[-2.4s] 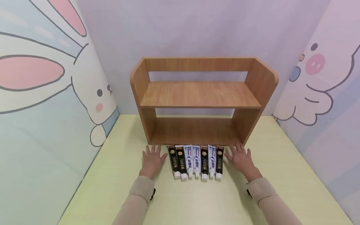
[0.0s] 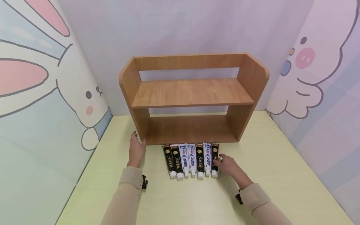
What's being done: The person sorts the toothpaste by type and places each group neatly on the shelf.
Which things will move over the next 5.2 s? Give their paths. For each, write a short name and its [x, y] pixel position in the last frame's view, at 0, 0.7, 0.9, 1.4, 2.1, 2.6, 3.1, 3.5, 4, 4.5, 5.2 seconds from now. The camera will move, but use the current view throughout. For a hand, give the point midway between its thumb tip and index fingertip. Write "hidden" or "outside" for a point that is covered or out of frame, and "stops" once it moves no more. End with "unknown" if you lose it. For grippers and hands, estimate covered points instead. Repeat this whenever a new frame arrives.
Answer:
black toothpaste tube: [215, 159] [215, 159] [214, 159] [215, 159] [218, 159] [220, 152] [220, 145] [220, 142] [220, 138] [221, 135] [220, 132]
right hand: [219, 160] [217, 165] [216, 166] [217, 166] [221, 166] [223, 159] [222, 151] [221, 148] [223, 144] [224, 140] [224, 137]

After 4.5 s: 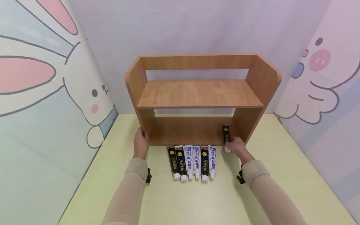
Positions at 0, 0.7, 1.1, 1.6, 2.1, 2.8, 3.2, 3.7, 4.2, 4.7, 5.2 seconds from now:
right hand: [230, 143] [230, 140] [230, 140] [229, 137] [229, 138] [232, 136] [230, 138] [226, 146] [223, 153] [221, 160] [215, 169]

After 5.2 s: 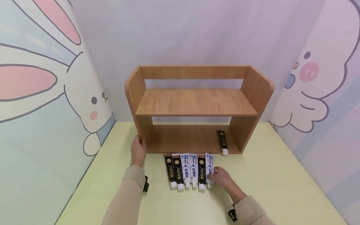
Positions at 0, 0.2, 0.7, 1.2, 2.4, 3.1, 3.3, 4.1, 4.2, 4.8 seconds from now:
white and blue toothpaste tube: [210, 170] [210, 170] [209, 170] [209, 170] hidden [215, 163] [215, 161] [220, 148] [221, 147] [225, 140]

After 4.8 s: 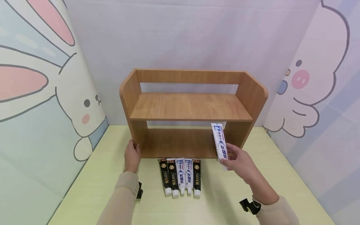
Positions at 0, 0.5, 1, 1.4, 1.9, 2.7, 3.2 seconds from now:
white and blue toothpaste tube: [220, 144] [223, 137] [224, 128] [223, 122] [221, 115] [219, 109] [216, 109]
right hand: [223, 154] [226, 146] [226, 135] [226, 128] [224, 121] [221, 114] [219, 112]

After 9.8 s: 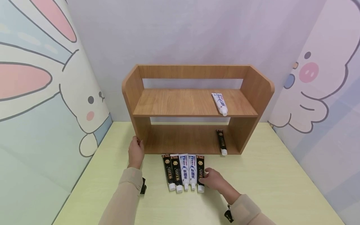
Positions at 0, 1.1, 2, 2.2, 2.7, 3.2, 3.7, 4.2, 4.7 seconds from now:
black toothpaste tube: [201, 174] [201, 173] [202, 170] [203, 166] [204, 157] [205, 151] [205, 147] [205, 144] [204, 143]
right hand: [203, 178] [203, 182] [205, 178] [206, 174] [207, 165] [208, 157] [209, 153] [209, 150] [207, 150]

